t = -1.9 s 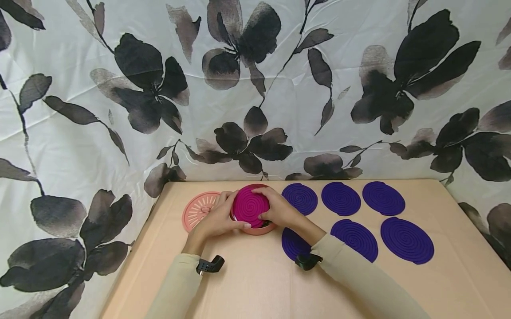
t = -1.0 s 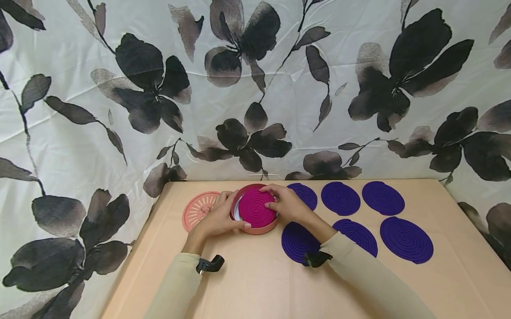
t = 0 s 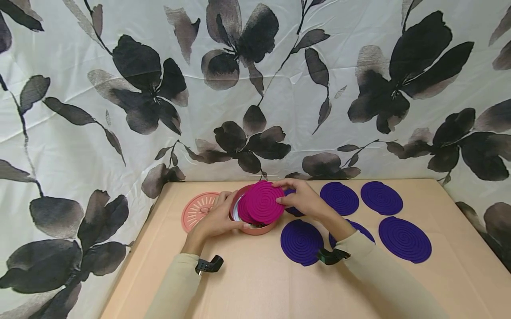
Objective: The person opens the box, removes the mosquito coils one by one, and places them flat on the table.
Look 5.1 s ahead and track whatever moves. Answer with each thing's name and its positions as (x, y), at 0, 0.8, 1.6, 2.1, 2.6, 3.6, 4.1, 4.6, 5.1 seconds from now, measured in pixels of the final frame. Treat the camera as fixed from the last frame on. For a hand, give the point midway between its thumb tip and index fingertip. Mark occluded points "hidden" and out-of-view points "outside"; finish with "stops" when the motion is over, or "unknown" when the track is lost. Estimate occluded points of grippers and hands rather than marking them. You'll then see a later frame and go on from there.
pink mosquito coil: (265, 203) (279, 214) (296, 224) (304, 234) (309, 249) (309, 283) (308, 294) (313, 291) (314, 292)
right hand: (273, 194) (288, 205) (306, 215) (314, 225) (320, 241) (319, 271) (317, 282) (321, 282) (323, 284)

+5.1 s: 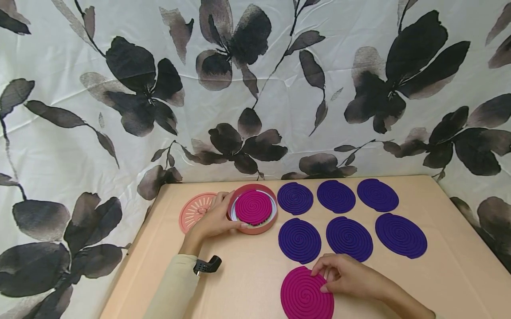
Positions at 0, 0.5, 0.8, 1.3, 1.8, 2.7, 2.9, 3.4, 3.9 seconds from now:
right hand: (317, 287) (316, 287) (312, 278) (300, 246) (287, 220) (265, 202) (260, 202) (250, 206) (242, 206)

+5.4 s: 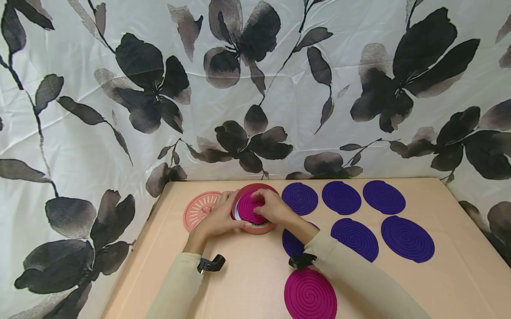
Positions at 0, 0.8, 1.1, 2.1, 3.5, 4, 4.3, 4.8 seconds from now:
pink mosquito coil: (255, 207) (255, 207) (257, 208) (261, 206) (297, 216) (313, 229) (323, 235) (334, 247)
right hand: (251, 204) (259, 199) (260, 203) (266, 199) (306, 207) (322, 221) (333, 226) (345, 238)

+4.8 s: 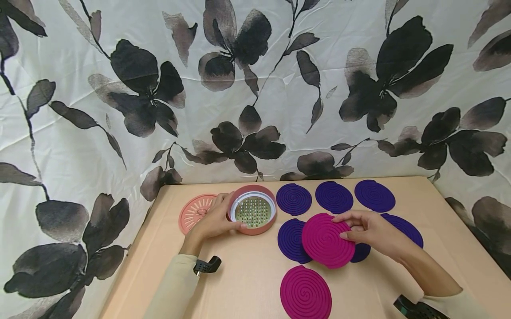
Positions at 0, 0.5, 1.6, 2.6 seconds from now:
pink mosquito coil: (328, 240) (343, 251) (364, 281) (366, 292)
right hand: (338, 230) (351, 239) (371, 265) (371, 274)

